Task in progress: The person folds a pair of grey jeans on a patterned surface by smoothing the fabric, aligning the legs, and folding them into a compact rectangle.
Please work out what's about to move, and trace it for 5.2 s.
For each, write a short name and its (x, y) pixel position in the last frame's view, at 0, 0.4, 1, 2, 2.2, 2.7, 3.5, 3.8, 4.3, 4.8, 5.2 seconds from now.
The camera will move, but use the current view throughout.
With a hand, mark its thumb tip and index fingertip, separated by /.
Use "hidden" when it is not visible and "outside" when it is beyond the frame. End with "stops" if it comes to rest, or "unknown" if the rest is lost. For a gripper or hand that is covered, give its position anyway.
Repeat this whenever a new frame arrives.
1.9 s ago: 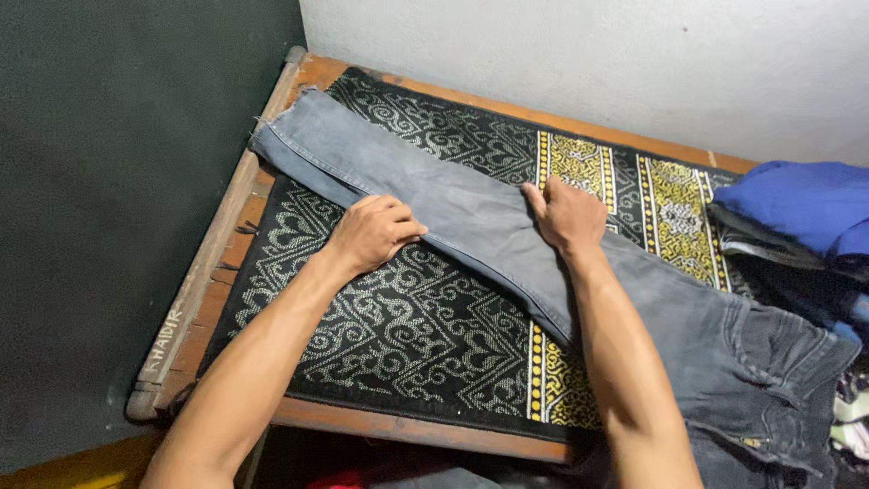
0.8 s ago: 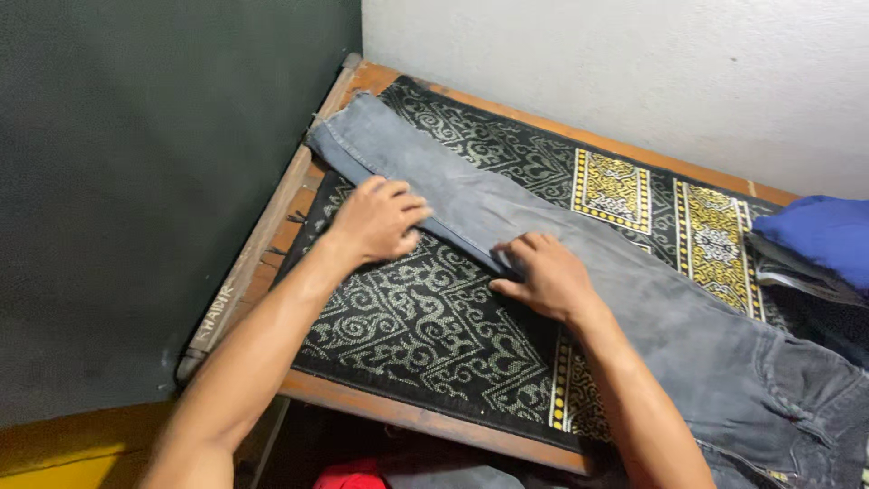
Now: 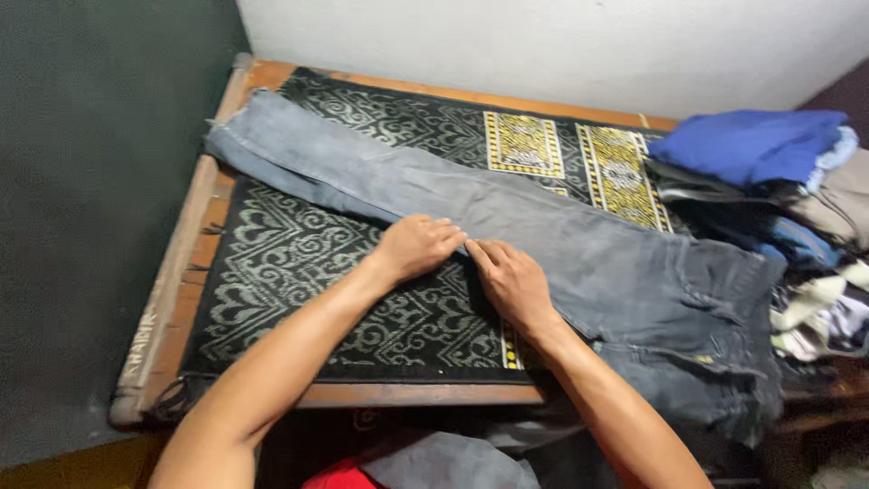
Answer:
grey jeans: (513, 225) (515, 241) (529, 230) (505, 210) (505, 210) (504, 210) (502, 213) (508, 215) (494, 205) (496, 213) (499, 220)
left hand: (453, 247)/(464, 234) (431, 252)/(452, 240) (465, 215)/(468, 183) (411, 172)/(401, 144) (403, 163)/(384, 137) (403, 165)/(401, 144) (341, 129)/(329, 136) (316, 128)/(321, 121) (410, 168)/(408, 128) (310, 134)/(271, 100) (396, 182)/(382, 142)
right hand: (487, 268)/(475, 243) (575, 338)/(558, 298) (486, 202)/(483, 177) (424, 162)/(437, 149) (426, 157)/(439, 147) (424, 156)/(428, 144) (417, 165)/(412, 151) (420, 158)/(418, 151) (435, 148)/(431, 140) (429, 153)/(430, 147) (452, 154)/(448, 148)

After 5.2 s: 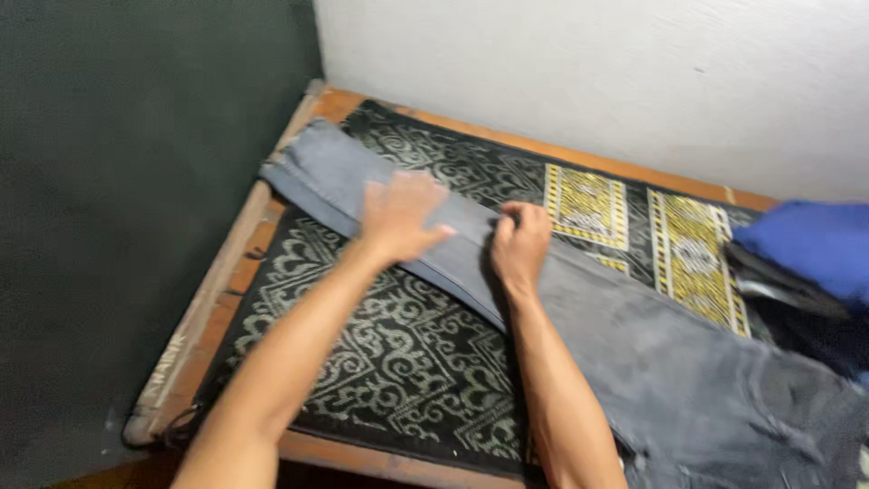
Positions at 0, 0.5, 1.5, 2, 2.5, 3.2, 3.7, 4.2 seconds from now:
grey jeans: (550, 292) (552, 303) (561, 317) (579, 319) (577, 322) (624, 357) (655, 390) (629, 362)
left hand: (447, 234)/(440, 189) (536, 282)/(554, 261) (632, 347)/(659, 324) (664, 382)/(667, 322) (660, 399)/(662, 380) outside outside outside
right hand: (511, 214)/(507, 207) (539, 293)/(552, 263) (643, 352)/(674, 329) (696, 390)/(728, 365) outside outside outside outside

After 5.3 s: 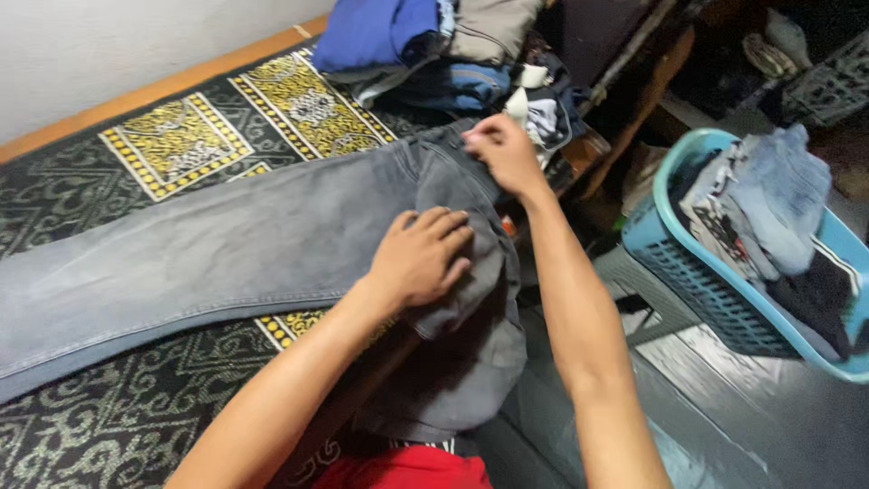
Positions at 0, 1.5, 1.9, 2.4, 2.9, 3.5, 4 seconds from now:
grey jeans: (272, 242) (230, 254) (234, 248) (228, 231) (225, 233) (194, 226) (179, 235)
left hand: (464, 263)/(472, 229) outside outside outside outside outside outside
right hand: (476, 139)/(481, 135) (136, 236)/(132, 215) (66, 264)/(86, 239) (60, 250)/(81, 235) (26, 248)/(45, 222) outside outside

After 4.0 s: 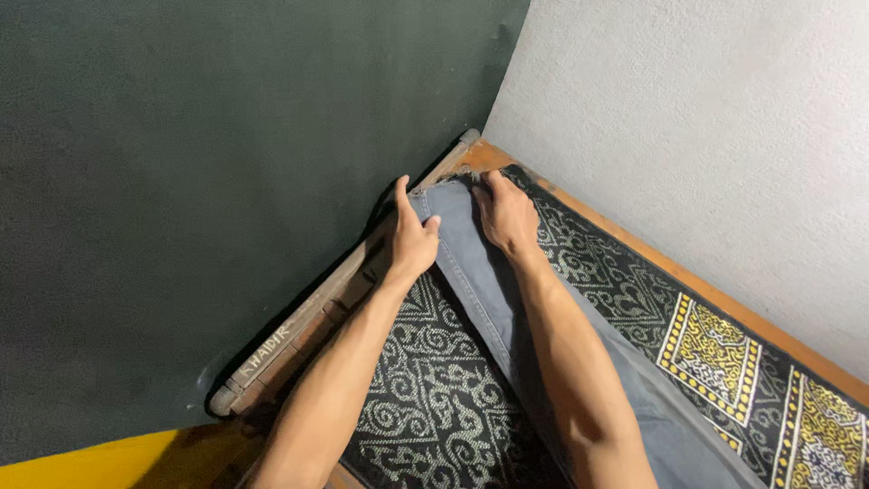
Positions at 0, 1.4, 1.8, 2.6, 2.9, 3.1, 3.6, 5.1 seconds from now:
grey jeans: (597, 401) (603, 404) (621, 426) (629, 464) (633, 461) (640, 459) (630, 462) (633, 475)
left hand: (436, 218)/(400, 175) (440, 222)/(446, 184) (507, 259)/(486, 209) (547, 316)/(552, 299) (554, 309)/(554, 295) (556, 309)/(556, 296) (554, 304)/(550, 293) (631, 383)/(626, 372)
right hand: (474, 188)/(485, 182) (502, 230)/(514, 231) (546, 288)/(560, 292) (596, 360)/(610, 361) (608, 368)/(628, 379) (627, 383)/(649, 398) (660, 414)/(675, 421) outside

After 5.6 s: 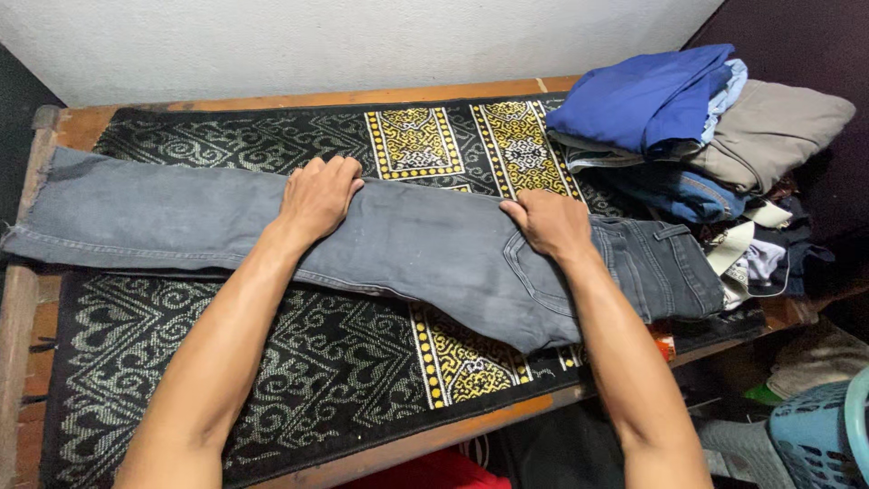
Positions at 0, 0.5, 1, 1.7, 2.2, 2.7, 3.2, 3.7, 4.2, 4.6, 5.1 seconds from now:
grey jeans: (414, 242) (410, 243) (408, 246) (398, 249) (404, 244) (412, 228) (403, 223) (405, 217) (405, 218) (398, 212) (402, 210)
left hand: (364, 185)/(354, 177) (361, 185)/(352, 176) (359, 184)/(351, 177) (530, 275)/(533, 226) (515, 257)/(517, 216) (292, 218)/(269, 165) (277, 207)/(265, 159) (127, 162)/(132, 131) (144, 140)/(140, 139) (229, 171)/(230, 150) (133, 155)/(133, 133)
right hand: (502, 204)/(527, 214) (520, 205)/(543, 207) (523, 204)/(548, 217) (593, 209)/(608, 225) (533, 210)/(544, 201) (504, 238)/(517, 203) (294, 210)/(285, 169) (293, 209)/(285, 166) (291, 207)/(284, 165) (290, 205)/(283, 163) (289, 191)/(291, 153)

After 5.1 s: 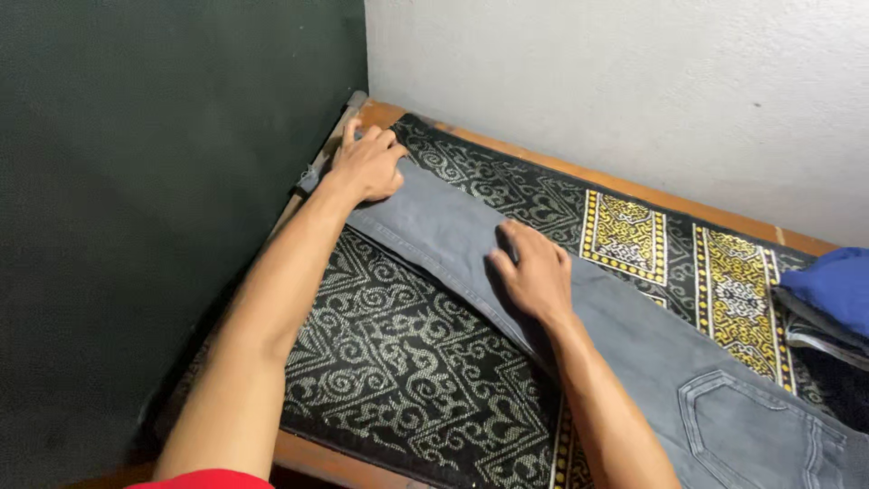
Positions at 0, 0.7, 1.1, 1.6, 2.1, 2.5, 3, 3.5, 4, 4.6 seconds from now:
grey jeans: (577, 315) (579, 301) (575, 311) (582, 326) (589, 337) (592, 342) (607, 365) (604, 354) (606, 366) (618, 372)
left hand: (397, 173)/(403, 158) (431, 142)/(407, 130) (427, 129)/(414, 103) (521, 266)/(528, 227) (523, 307)/(537, 268) (535, 346)/(545, 324) (587, 429)/(604, 393) (595, 400)/(609, 395) (540, 380)/(582, 361) outside
right hand: (495, 253)/(510, 223) (528, 221)/(552, 236) (541, 230)/(562, 242) (584, 268)/(607, 284) (582, 292)/(599, 276) (637, 457)/(631, 425) outside/(676, 482) outside outside outside

